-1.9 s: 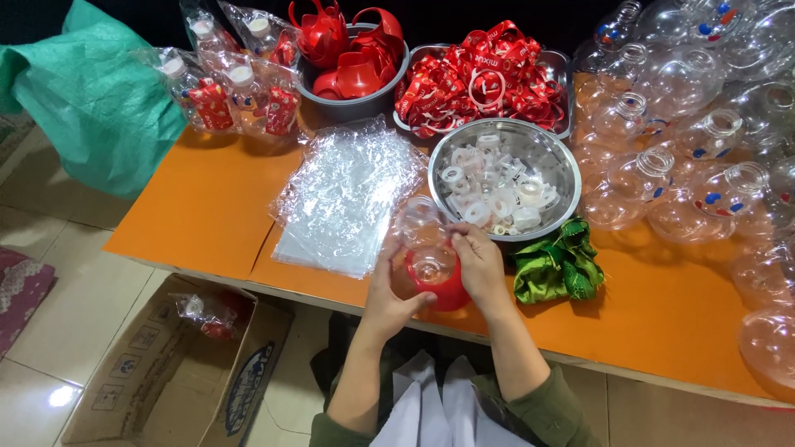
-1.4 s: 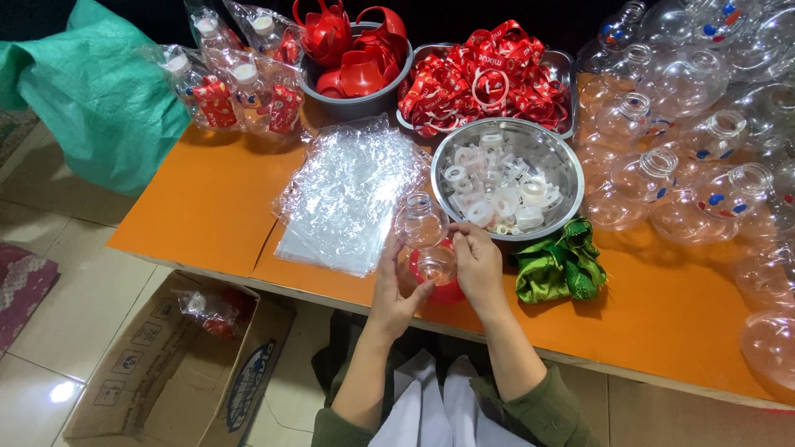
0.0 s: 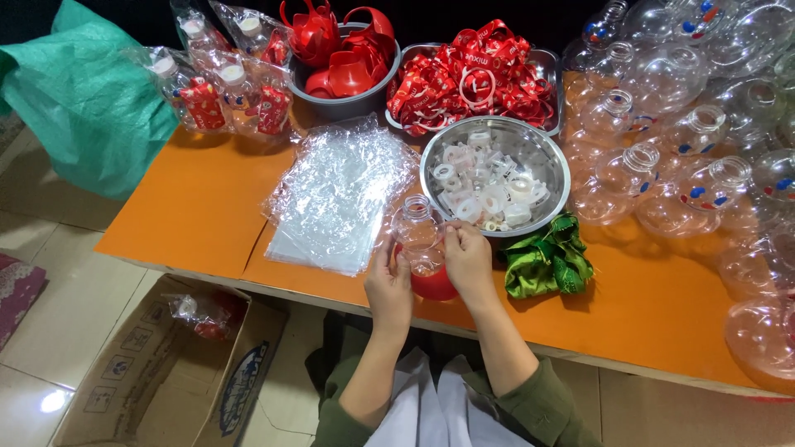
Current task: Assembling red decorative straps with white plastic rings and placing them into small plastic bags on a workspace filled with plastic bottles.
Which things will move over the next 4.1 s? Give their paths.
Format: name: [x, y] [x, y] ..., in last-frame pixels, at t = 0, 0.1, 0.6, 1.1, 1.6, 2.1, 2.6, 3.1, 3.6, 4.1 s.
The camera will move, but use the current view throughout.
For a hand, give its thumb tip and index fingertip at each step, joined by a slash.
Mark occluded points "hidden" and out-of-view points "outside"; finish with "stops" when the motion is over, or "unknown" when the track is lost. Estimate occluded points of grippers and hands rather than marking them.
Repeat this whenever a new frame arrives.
clear snowman-shaped bottle: [421, 238] [419, 239] [417, 236] [416, 236] [414, 238] [410, 244] [404, 243] [407, 235] stops
red plastic bottle sleeve: [432, 281] [432, 282] [431, 279] [431, 280] [428, 278] [415, 269] [410, 258] [411, 250] [413, 248] [413, 233]
left hand: [400, 258]/[391, 234] [400, 258]/[392, 235] [400, 254]/[391, 231] [399, 253]/[390, 234] [397, 249]/[394, 236] [385, 246]/[391, 236] [375, 256]/[374, 236] [390, 261]/[372, 244] [393, 263]/[379, 237] [411, 257]/[383, 240]
right hand: [445, 230]/[443, 255] [446, 228]/[444, 254] [443, 223]/[440, 251] [447, 227]/[442, 251] [443, 222]/[438, 246] [437, 226]/[442, 244] [399, 277]/[426, 229] [428, 259]/[440, 227] [425, 267]/[431, 235] [423, 263]/[430, 225]

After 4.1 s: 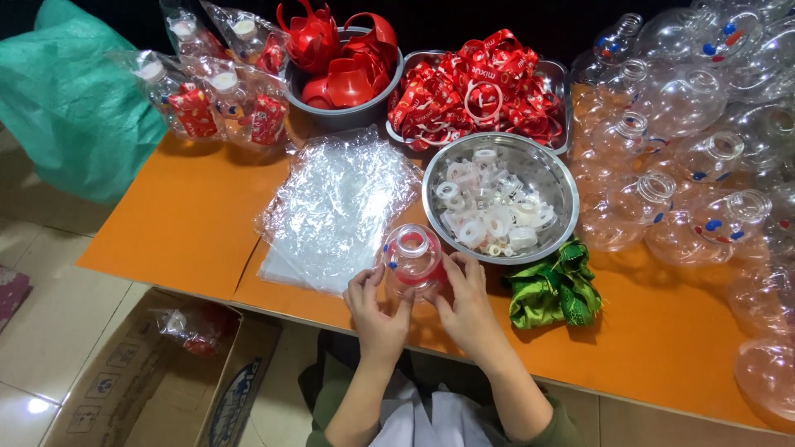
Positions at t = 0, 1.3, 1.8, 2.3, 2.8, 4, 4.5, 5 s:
clear cap with white ring: hidden [476, 226] [507, 225] [500, 229] [510, 238] [514, 243] [504, 239] [511, 242]
green satin cloth: [554, 289] [554, 289] [554, 289] [554, 289] [538, 292] [522, 299] [517, 302] [518, 306]
left hand: [414, 289]/[384, 267] [481, 271]/[484, 262] [498, 246]/[486, 212] [493, 236]/[490, 205] [521, 257]/[500, 231] [527, 256]/[504, 241] [525, 252]/[505, 221] [520, 253]/[499, 225]
right hand: [426, 294]/[435, 254] [495, 199]/[491, 192] [525, 232]/[524, 231] [573, 240]/[575, 225] [570, 273]/[571, 265] [534, 253]/[535, 238] [519, 262]/[519, 248] [526, 258]/[533, 239]

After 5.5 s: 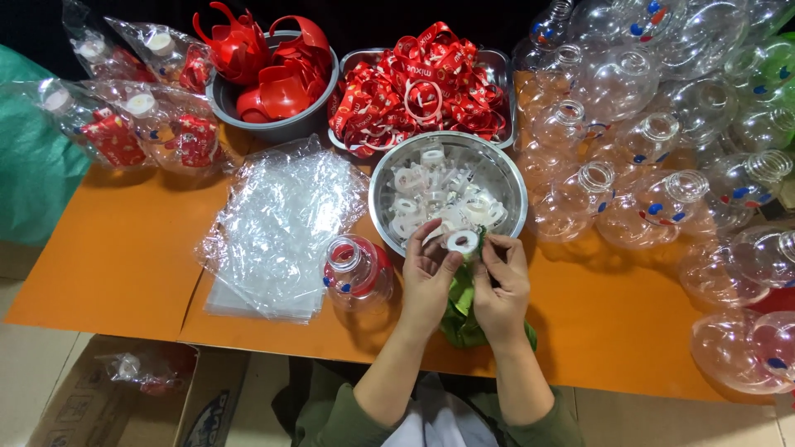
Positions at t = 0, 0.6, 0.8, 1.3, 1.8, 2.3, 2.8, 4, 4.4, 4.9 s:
clear cap with white ring: [462, 242] [455, 245] [449, 239] [454, 246] [468, 245] [438, 250] [439, 252] [435, 238] [442, 244] [453, 252]
green satin cloth: [470, 307] [469, 309] [467, 305] [500, 310] [469, 315] [464, 299] [488, 293] stops
left hand: [463, 254]/[438, 218] [465, 252]/[449, 216] [451, 245]/[448, 220] [462, 256]/[451, 232] [476, 261]/[463, 224] [447, 262]/[427, 232] [449, 265]/[426, 233] [444, 249]/[422, 223] [452, 255]/[432, 230] [464, 263]/[448, 238]
right hand: [479, 253]/[478, 237] [479, 256]/[468, 240] [474, 259]/[470, 238] [462, 262]/[450, 262] [481, 268]/[484, 250] [444, 315]/[468, 270] [491, 296]/[488, 278] [471, 211]/[451, 207] [452, 231]/[446, 223] [444, 174]/[455, 156]

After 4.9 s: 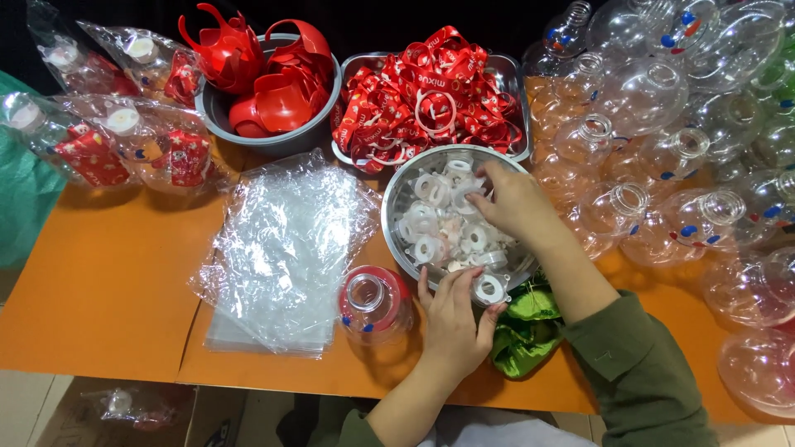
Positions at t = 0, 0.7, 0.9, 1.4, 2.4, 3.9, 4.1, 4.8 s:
small white cap plug: hidden hidden hidden [479, 223] [536, 273] hidden hidden hidden
left hand: [499, 302]/[480, 273] [486, 308]/[461, 281] [487, 309]/[464, 283] [494, 312]/[464, 281] [458, 276]/[467, 275] [489, 310]/[486, 305] [489, 311]/[488, 306] [486, 309]/[483, 300]
right hand: [468, 198]/[477, 177] [460, 249]/[443, 216] [457, 257]/[461, 229] [463, 235]/[468, 219] [532, 275]/[541, 262] [505, 299]/[506, 306] [503, 295]/[506, 304] [495, 295]/[503, 263]

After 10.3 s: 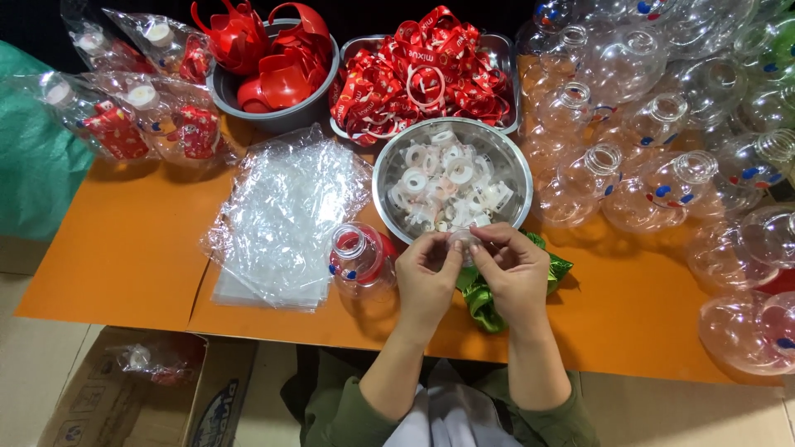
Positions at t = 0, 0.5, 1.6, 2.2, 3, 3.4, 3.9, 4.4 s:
clear cap with white ring: [462, 241] [464, 238] [461, 251] [467, 279] [346, 246] [336, 249] stops
left hand: [459, 243]/[460, 240] [461, 241]/[463, 236] [454, 270]/[451, 221] [476, 300]/[445, 251] [373, 252]/[346, 226] [381, 253]/[354, 226] [374, 253]/[347, 227] [376, 256]/[339, 222]
right hand: [470, 244]/[475, 229] [472, 241]/[474, 234] [496, 269]/[504, 248] [455, 294]/[478, 240] [353, 260]/[319, 224] [347, 265]/[310, 245] [352, 264]/[315, 242] [354, 259]/[301, 236]

